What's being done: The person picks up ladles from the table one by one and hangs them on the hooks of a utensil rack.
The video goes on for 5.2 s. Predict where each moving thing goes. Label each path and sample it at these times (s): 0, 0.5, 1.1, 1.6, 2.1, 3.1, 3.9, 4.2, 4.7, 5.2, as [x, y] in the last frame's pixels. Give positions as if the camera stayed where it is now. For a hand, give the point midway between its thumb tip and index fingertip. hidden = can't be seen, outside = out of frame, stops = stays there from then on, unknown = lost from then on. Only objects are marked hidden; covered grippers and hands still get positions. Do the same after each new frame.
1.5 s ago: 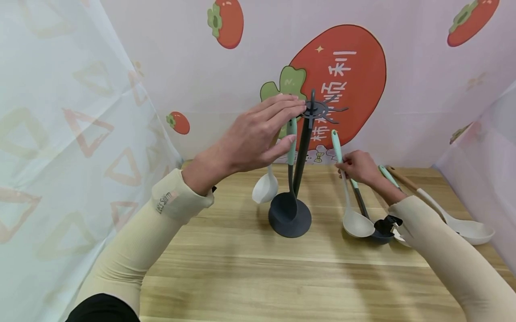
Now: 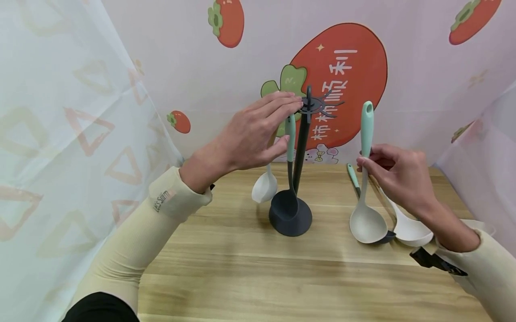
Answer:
beige ladle with mint handle: [364, 179] [359, 185] [338, 191] [332, 191] [328, 189] [319, 179] [316, 175] stops
left hand: [292, 119] [293, 119] [293, 120] [295, 121] [297, 122] [297, 123] [298, 122] [298, 122] [299, 122] [302, 122]
right hand: [357, 160] [349, 168] [325, 179] [318, 176] [314, 173] [309, 164] stops

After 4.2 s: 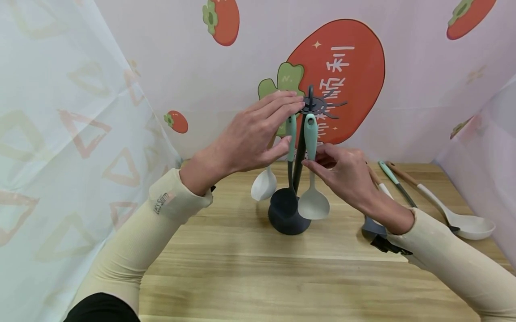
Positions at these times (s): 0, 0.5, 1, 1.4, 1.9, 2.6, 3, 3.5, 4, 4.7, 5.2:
right hand: [304, 159] [303, 158] [303, 161] [305, 166] [320, 164] [336, 154] [342, 150] [351, 148] [356, 151] [358, 163] [359, 173]

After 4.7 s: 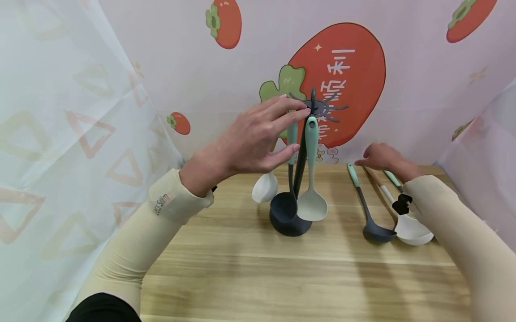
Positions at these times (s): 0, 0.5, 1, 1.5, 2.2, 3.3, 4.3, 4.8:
dark ladle with mint handle: [364, 205] [364, 205] [364, 205] [364, 205] [363, 205] [362, 203] [358, 201] [354, 198]
right hand: [359, 165] [360, 174] [357, 184] [354, 185] [353, 185] [352, 184] [345, 181] [342, 177]

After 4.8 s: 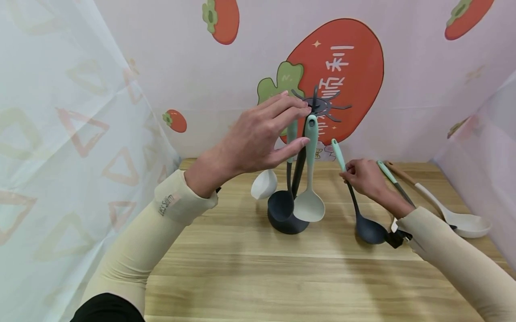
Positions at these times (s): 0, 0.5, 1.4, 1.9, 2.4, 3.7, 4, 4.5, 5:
dark ladle with mint handle: [353, 196] [347, 193] [341, 182] [338, 176] [341, 172] [338, 171] [336, 171] [329, 168] [324, 164]
right hand: [340, 175] [337, 172] [334, 165] [332, 161] [334, 157] [330, 156] [328, 156] [322, 154] [320, 152]

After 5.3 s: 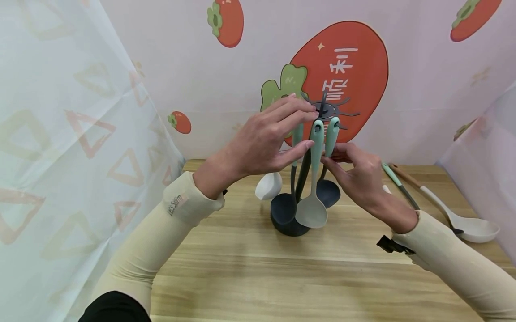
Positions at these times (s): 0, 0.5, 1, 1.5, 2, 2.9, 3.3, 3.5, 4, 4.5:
right hand: [321, 154] [320, 155] [321, 155] [319, 156] [320, 156] [317, 159] [320, 160] [329, 158] [349, 154] [366, 155]

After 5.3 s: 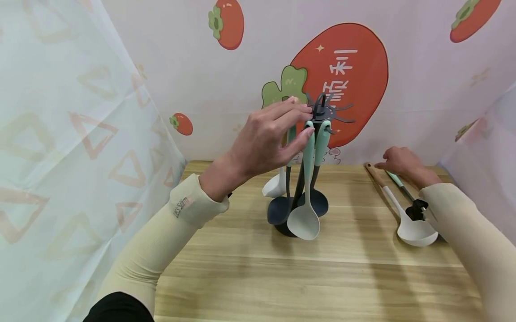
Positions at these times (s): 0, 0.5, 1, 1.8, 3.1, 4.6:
white ladle with wooden handle: [397, 205] [397, 205] [397, 205] [393, 203] hidden [367, 175]
right hand: [380, 165] [381, 176] unknown

